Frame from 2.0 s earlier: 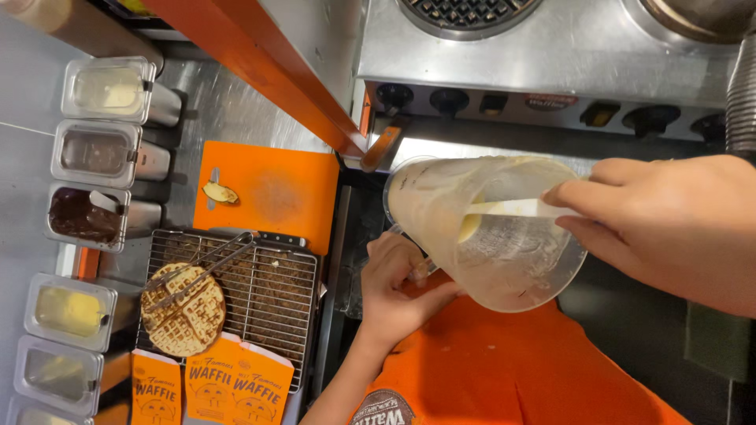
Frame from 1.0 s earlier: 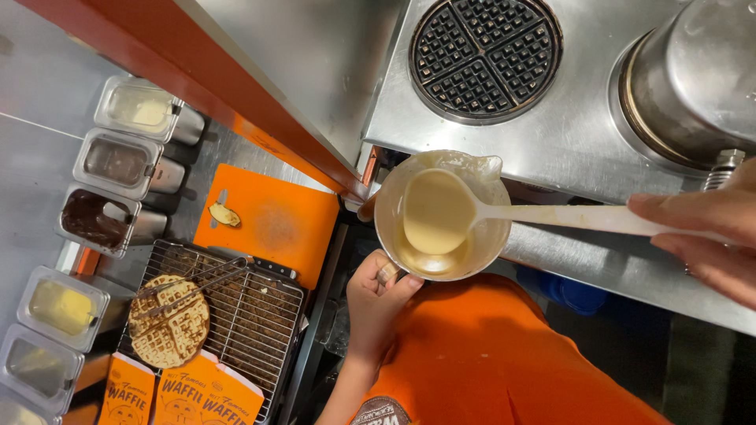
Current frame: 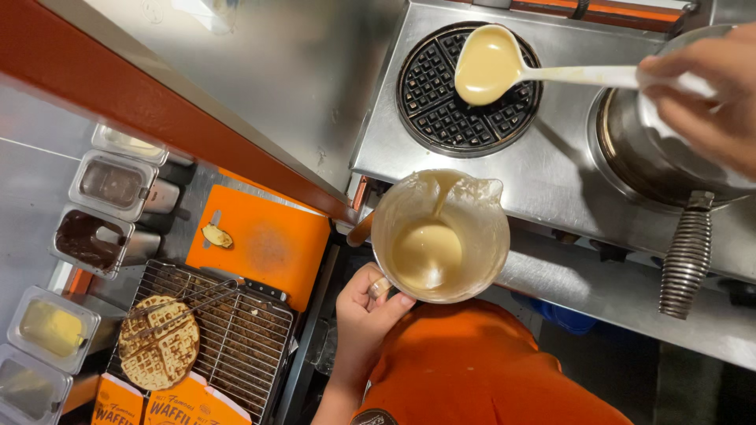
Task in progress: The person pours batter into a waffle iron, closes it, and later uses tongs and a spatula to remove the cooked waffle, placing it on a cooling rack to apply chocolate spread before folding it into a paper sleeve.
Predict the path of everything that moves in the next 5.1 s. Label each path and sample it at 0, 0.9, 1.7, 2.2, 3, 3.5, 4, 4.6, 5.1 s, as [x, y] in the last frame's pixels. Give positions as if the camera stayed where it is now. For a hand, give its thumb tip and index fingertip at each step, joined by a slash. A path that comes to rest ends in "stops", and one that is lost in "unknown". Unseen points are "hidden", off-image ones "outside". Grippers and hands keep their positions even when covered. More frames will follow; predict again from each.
clear plastic batter pitcher: [441, 236] [450, 243] [449, 240] [455, 246] [439, 240] [437, 242] [434, 238] [438, 233] [438, 231]
white plastic ladle: [555, 73] [511, 54] [542, 65] [528, 33] [589, 70] [584, 72] [465, 26] [475, 21] [458, 45]
left hand: [409, 294]/[384, 300] [419, 294]/[394, 298] [422, 292]/[402, 294] [427, 299]/[420, 286] [416, 290]/[402, 292] [416, 291]/[401, 293] [414, 287]/[391, 293] [417, 281]/[396, 286] [417, 277]/[391, 287]
right hand: [642, 91]/[637, 67] [600, 117]/[593, 104] [607, 91]/[613, 78] [595, 66]/[601, 55] [669, 112]/[664, 96] [672, 111]/[666, 93] [525, 48]/[547, 53] [537, 55]/[549, 58] [531, 84]/[530, 69]

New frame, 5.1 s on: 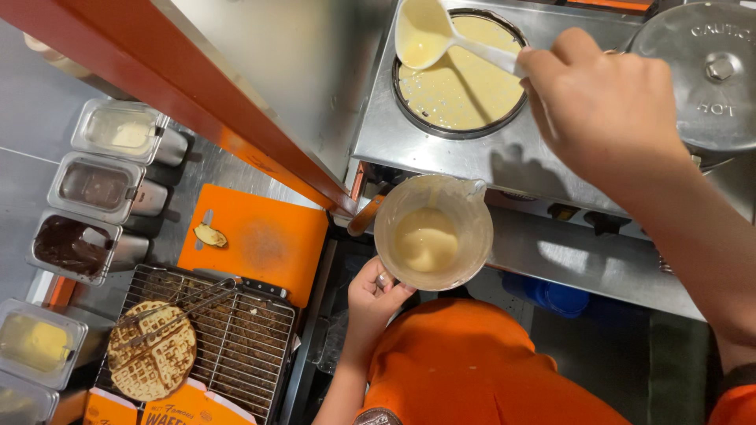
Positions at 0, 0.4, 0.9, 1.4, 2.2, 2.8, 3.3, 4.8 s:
white plastic ladle: [467, 45] [474, 34] [464, 66] [481, 62] [540, 81] [494, 12] [489, 80] [583, 88]
left hand: [413, 280]/[385, 290] [411, 281]/[392, 285] [412, 280]/[386, 289] [408, 281]/[384, 288] [410, 280]/[384, 286] [408, 281]/[382, 288] [410, 280]/[387, 286] [403, 276]/[395, 269]
right hand: [538, 88]/[538, 72] [536, 77]/[542, 73] [529, 113]/[536, 97] [543, 117]/[542, 96] [610, 152]/[614, 132] [571, 55]/[568, 49] [570, 136]/[575, 120] [667, 199]/[673, 176]

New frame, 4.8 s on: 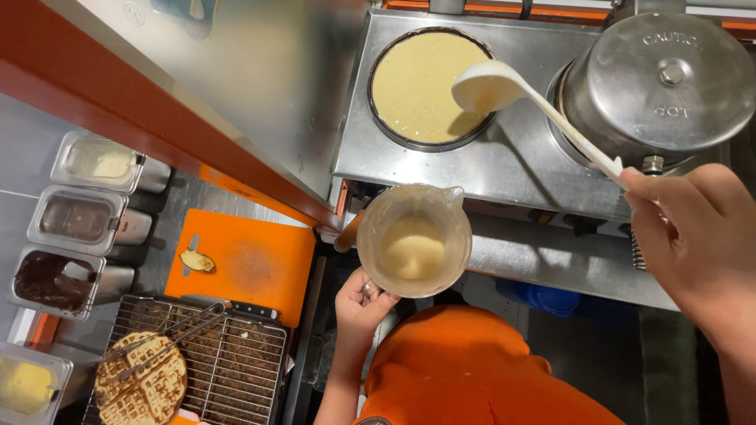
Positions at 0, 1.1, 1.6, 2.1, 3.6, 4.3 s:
clear plastic batter pitcher: [415, 241] [398, 241] [365, 273] [307, 270] [435, 362] [722, 339]
white plastic ladle: [543, 104] [510, 138] [372, 231] [306, 221] [460, 334] hidden
steel waffle iron lid: hidden hidden hidden outside [154, 324] [154, 324]
round clear pitcher lid: hidden hidden hidden hidden [617, 299] outside
left hand: [396, 291]/[388, 285] [379, 291]/[375, 278] [356, 315]/[340, 289] [311, 313]/[295, 291] [412, 415]/[404, 378] [667, 353]/[656, 338]
right hand: [632, 200]/[633, 178] [589, 23]/[596, 9] unknown

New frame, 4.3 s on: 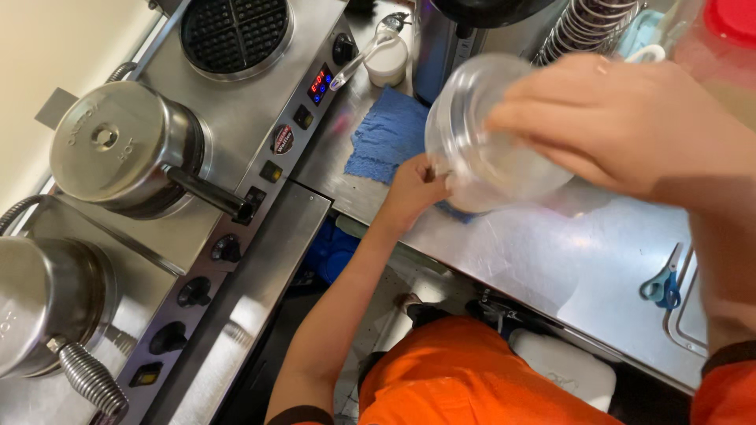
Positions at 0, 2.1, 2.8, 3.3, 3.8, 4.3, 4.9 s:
cooked round waffle: outside outside outside outside outside outside [221, 386]
dark metal tongs: outside outside outside outside outside outside [175, 379]
left hand: [461, 185]/[445, 178] [361, 208]/[366, 213] [254, 380]/[255, 373] [210, 371]/[222, 374] [202, 406]/[186, 410] outside/[183, 397] [202, 390]/[200, 383]
right hand: [541, 138]/[512, 120] [410, 157]/[403, 153] [300, 303]/[308, 303] [243, 365]/[242, 359] [201, 359]/[211, 356] [248, 415]/[243, 413] [228, 332]/[214, 331]

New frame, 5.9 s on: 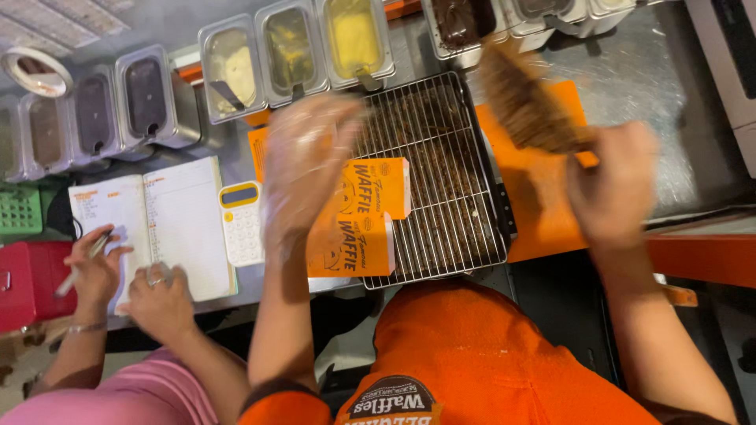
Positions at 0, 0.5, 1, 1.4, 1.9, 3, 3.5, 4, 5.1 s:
cooked round waffle: [526, 100] [512, 121] [507, 137] [499, 151] [516, 136] [586, 118] [488, 156] [460, 160] [510, 198]
dark metal tongs: [555, 124] [530, 149] [508, 157] [505, 166] [513, 157] [592, 140] [512, 181] [471, 175] [555, 228]
orange paper waffle sleeve: [366, 189] [364, 177] [371, 163] [387, 162] [387, 162] [308, 188] [260, 199] stops
orange paper waffle sleeve: [351, 244] [351, 244] [351, 244] [339, 263] [286, 253] [312, 258] stops
left hand: [365, 139]/[361, 123] [331, 202]/[331, 207] [359, 201]/[349, 201] [402, 234]/[382, 232] [327, 202]/[325, 199] [263, 177]/[259, 176] [263, 164]/[254, 161] [408, 157]/[408, 137] outside
right hand: [566, 161]/[574, 148] [540, 177]/[556, 179] [533, 191]/[554, 199] [544, 193]/[566, 200] [552, 185]/[573, 196] [602, 183]/[618, 188] [529, 201]/[543, 195] [498, 206]/[515, 202] [540, 247]/[557, 243]

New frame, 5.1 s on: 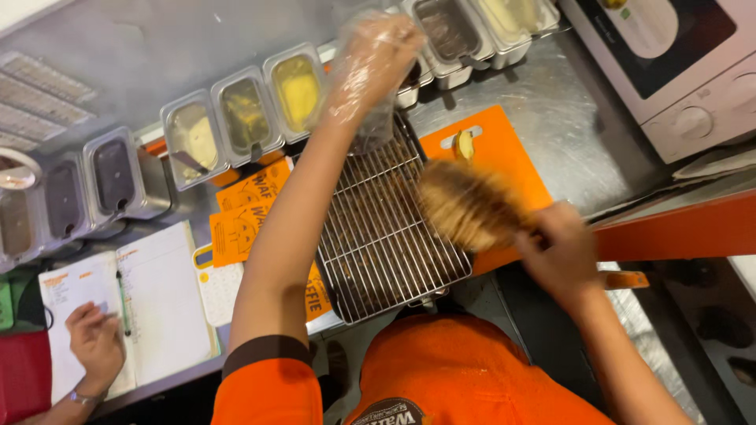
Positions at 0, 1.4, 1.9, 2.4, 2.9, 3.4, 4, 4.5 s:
cooked round waffle: [470, 207] [501, 175] [410, 213] [403, 188] [389, 252] [382, 269] [458, 153] [478, 139]
dark metal tongs: [506, 222] [524, 183] [451, 213] [420, 196] [429, 246] [407, 252] [495, 180] [512, 167]
left hand: [419, 37]/[412, 30] outside [297, 37]/[301, 20] [348, 184]/[355, 169] [371, 256]/[358, 236] [282, 254]/[286, 239] [262, 260]/[274, 248] [266, 252]/[276, 245]
right hand: [505, 248]/[519, 242] [544, 215]/[560, 212] [474, 229]/[482, 219] [451, 226]/[446, 207] [443, 252]/[440, 237] [448, 252]/[450, 245] [492, 201]/[502, 202] [515, 189]/[523, 191]

